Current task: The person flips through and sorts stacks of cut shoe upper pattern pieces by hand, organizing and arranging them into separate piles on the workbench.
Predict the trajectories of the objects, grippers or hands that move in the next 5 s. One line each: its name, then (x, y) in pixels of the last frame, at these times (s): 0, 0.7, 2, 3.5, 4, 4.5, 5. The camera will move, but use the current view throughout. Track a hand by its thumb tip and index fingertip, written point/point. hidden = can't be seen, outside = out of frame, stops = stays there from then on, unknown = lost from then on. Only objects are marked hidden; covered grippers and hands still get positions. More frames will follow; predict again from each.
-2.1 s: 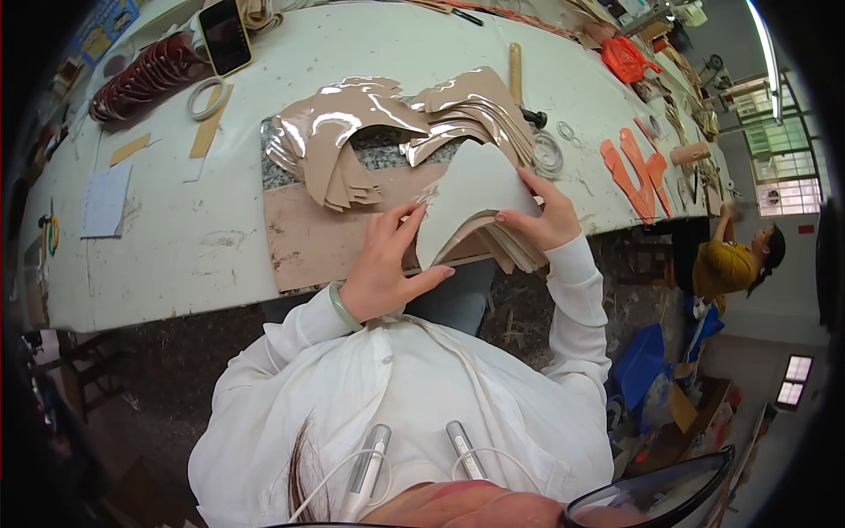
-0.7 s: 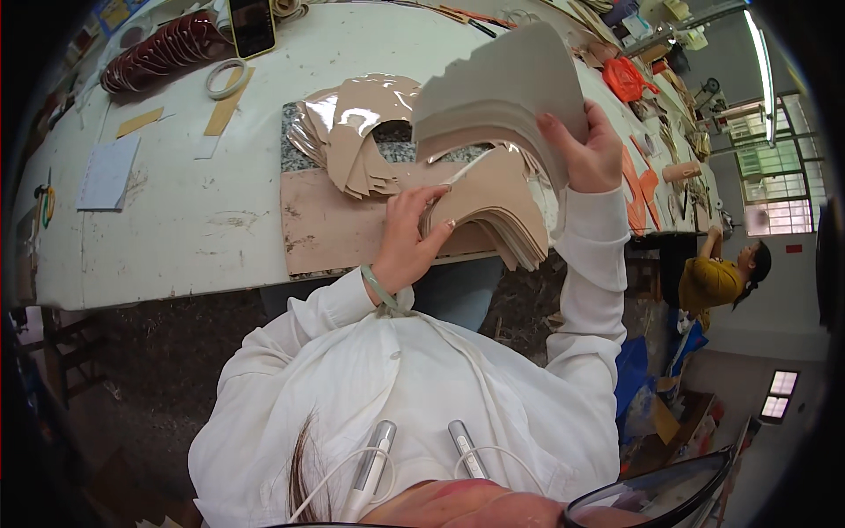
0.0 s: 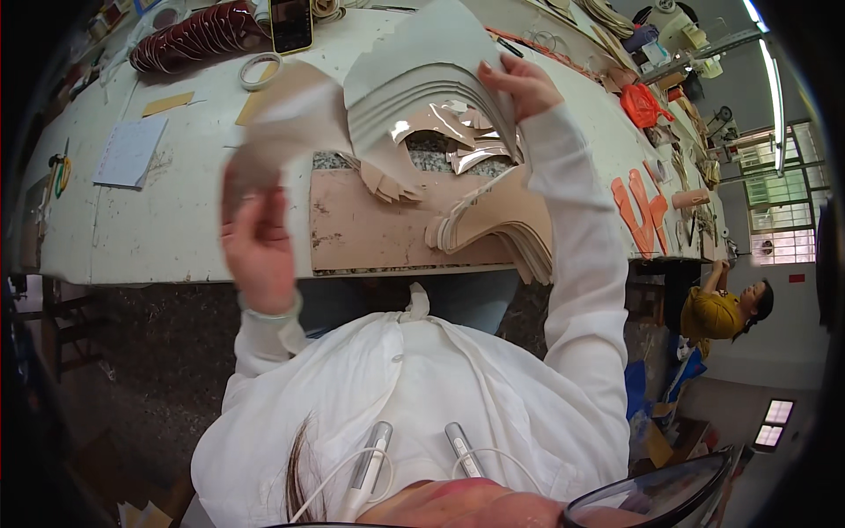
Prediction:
stack of beige and white shoe upper pieces: (499, 218) (499, 218) (514, 216) (492, 215) (519, 219) (511, 212) (510, 215)
bunch of white-backed shoe upper pieces: (422, 66) (514, 129) (514, 129) (514, 129) (514, 129) (514, 129) hidden
glossy beige shoe upper piece: (291, 116) (257, 86) (395, 124) stops
thin bunch of beige shoe upper pieces: hidden hidden (522, 199) (337, 70) (557, 136) (568, 89) (519, 124)
left hand: (253, 201)/(239, 166) (223, 173)/(222, 146) (476, 235)/(475, 199) (340, 156)/(325, 130) (480, 237)/(477, 196) (473, 239)/(462, 200) (477, 243)/(469, 200)
right hand: (479, 72)/(470, 63) (368, 156)/(395, 139) (526, 230)/(542, 204) (506, 216)/(527, 176) (598, 164)/(594, 155) (601, 126)/(587, 126) (529, 224)/(532, 202)

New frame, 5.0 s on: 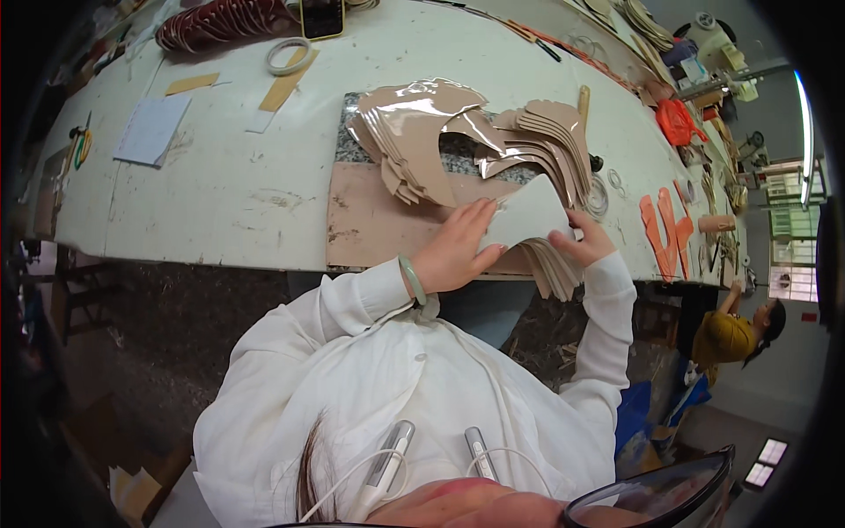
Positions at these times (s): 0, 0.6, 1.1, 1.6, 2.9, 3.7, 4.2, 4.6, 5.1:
stack of beige and white shoe upper pieces: (535, 224) (539, 237) (393, 121) (246, 73) (269, 75) (268, 77) (267, 78) (267, 78) (256, 82)
thin bunch of beige shoe upper pieces: (554, 129) (554, 129) (554, 129) (554, 129) (554, 129) (535, 126) (543, 122) (539, 47) (436, 101)
stack of beige shoe upper pieces: hidden hidden hidden hidden (531, 206) (512, 220) stops
left hand: (498, 251)/(495, 205) (501, 280)/(507, 210) (344, 188)/(394, 157) (232, 100)/(260, 79) (247, 105)/(278, 84) unknown
right hand: (554, 235)/(559, 212) (550, 265)/(555, 229) (437, 135)/(438, 76) (412, 164)/(436, 125) (521, 245)/(544, 228) (530, 137)/(529, 105) (565, 120)/(560, 100) (549, 91)/(545, 62) (471, 130)/(466, 108)

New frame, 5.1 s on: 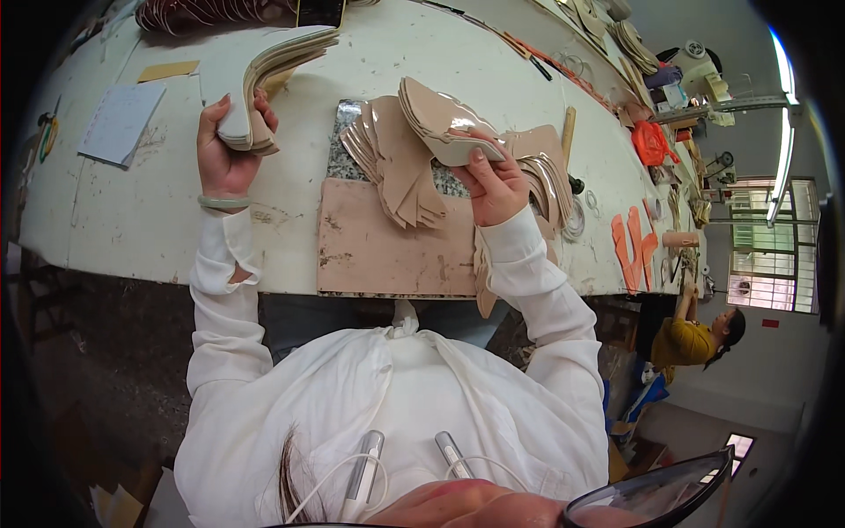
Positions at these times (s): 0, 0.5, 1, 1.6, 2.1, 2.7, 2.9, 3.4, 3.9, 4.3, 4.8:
stack of beige and white shoe upper pieces: (244, 77) (247, 77) (339, 80) (498, 178) (498, 178) (221, 87) (164, 125) (162, 151) (377, 146) (539, 265) (516, 226)
thin bunch of beige shoe upper pieces: (442, 121) (472, 126) (433, 125) hidden hidden hidden hidden hidden hidden hidden hidden
bunch of glossy beige shoe upper pieces: hidden hidden hidden (563, 195) (560, 202) (542, 108) (476, 107) (429, 142) stops
translucent white paper scrap: hidden hidden hidden hidden hidden (553, 156) (543, 119) (474, 136) (574, 243) (593, 341) hidden
left hand: (225, 102)/(256, 87) (231, 101)/(261, 87) (342, 127)/(345, 91) (492, 245)/(496, 200) (506, 254)/(516, 212) (238, 128)/(240, 98) (179, 154)/(181, 124) (176, 177)/(173, 147) (384, 216)/(390, 178) (527, 325)/(538, 283) (508, 297)/(520, 265)
right hand: (475, 156)/(471, 132) (518, 153)/(512, 131) (405, 186)/(412, 148) (495, 260)/(522, 213) (501, 268)/(546, 220) (563, 164)/(553, 139) (565, 139)/(552, 117) (487, 128)/(482, 125) (600, 251)/(599, 231) (577, 348)/(586, 334) (509, 305)/(536, 277)

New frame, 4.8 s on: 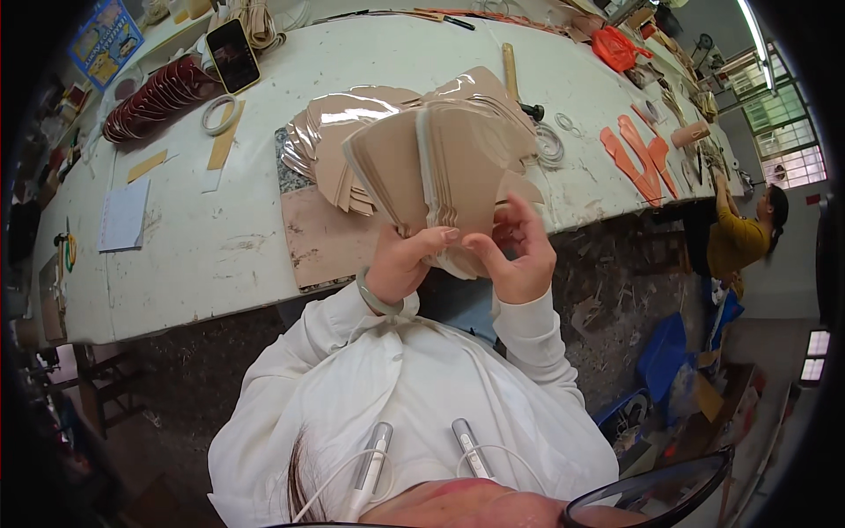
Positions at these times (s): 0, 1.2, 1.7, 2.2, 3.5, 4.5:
stack of beige and white shoe upper pieces: (433, 165) (202, 132) (178, 171) (193, 165) (194, 162) (386, 124)
bunch of glossy beige shoe upper pieces: (337, 129) (337, 129) (337, 129) (346, 129) (359, 146) hidden
small bunch of beige shoe upper pieces: (469, 156) (488, 174) (445, 167) (445, 167) hidden hidden
left hand: (451, 236)/(453, 200) (209, 178)/(213, 143) (181, 200)/(183, 175) (182, 201)/(187, 177) (187, 199)/(192, 172) (416, 196)/(413, 166)
right hand: (464, 245)/(488, 208) (485, 240)/(505, 212) (452, 217)/(457, 180) (388, 141)/(390, 107) (422, 180)/(428, 134) (416, 218)/(436, 147)

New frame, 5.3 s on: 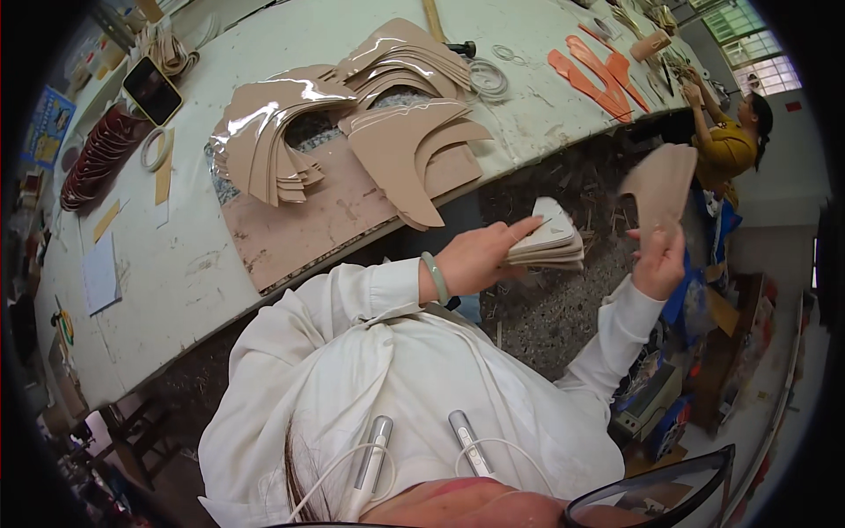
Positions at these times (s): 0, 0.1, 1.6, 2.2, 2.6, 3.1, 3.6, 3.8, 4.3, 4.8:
stack of beige and white shoe upper pieces: (548, 238) (540, 253) (509, 217) (465, 135) (356, 138) (312, 102) (245, 123) (175, 171) (207, 146) (535, 180)
small bunch of white-backed beige pieces: (660, 185) (662, 150) (358, 55) (392, 45) hidden hidden hidden hidden hidden hidden
small bunch of beige shoe upper pieces: hidden hidden hidden (508, 122) (438, 97) hidden hidden hidden (404, 134) (404, 134)
bunch of white-backed shoe upper pieces: hidden hidden hidden hidden hidden (330, 82) (261, 101) (211, 63) (243, 84) (265, 99)
left hand: (514, 267)/(528, 223) (516, 284)/(530, 245) (506, 244)/(513, 234) (483, 183)/(493, 166) (369, 159)/(378, 152) (344, 142)/(343, 130) (261, 156)/(279, 136) (198, 180)/(204, 158) (264, 186)/(257, 168) (500, 254)/(523, 221)
right hand: (656, 227)/(659, 210) (670, 204)/(666, 183) (369, 74)/(368, 44) (501, 212)/(522, 162) (438, 185)/(458, 132) (374, 178)/(378, 114) (306, 162)/(282, 102) (271, 96)/(258, 62) (365, 47)/(368, 27) (570, 191)/(565, 151)

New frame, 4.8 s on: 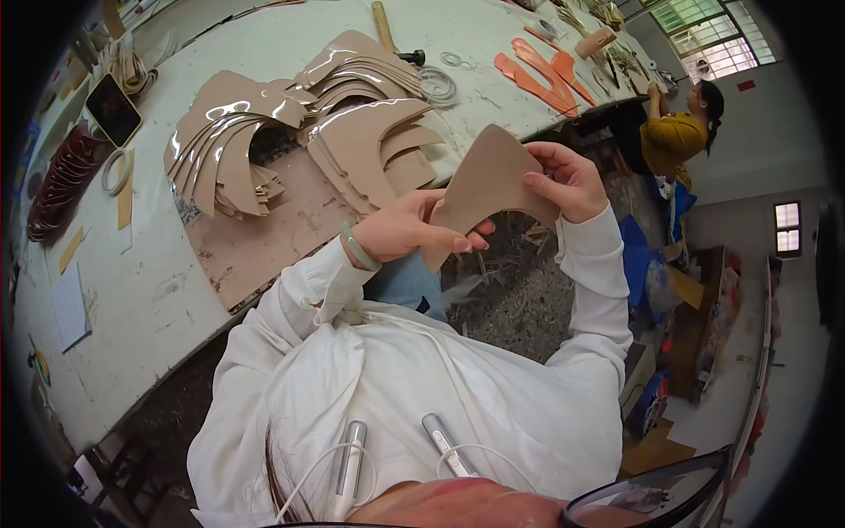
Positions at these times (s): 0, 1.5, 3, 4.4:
stack of beige and white shoe upper pieces: (491, 178) (261, 149) (398, 234) (349, 146)
stack of beige shoe upper pieces: (367, 143) (360, 165) (394, 178) (350, 146)
left hand: (463, 250)/(482, 218) (258, 203)/(244, 165) (361, 224)/(389, 190) (346, 209)/(356, 160)
right hand: (524, 187)/(518, 149) (381, 168)/(373, 119) (448, 198)/(446, 188) (380, 171)/(365, 120)

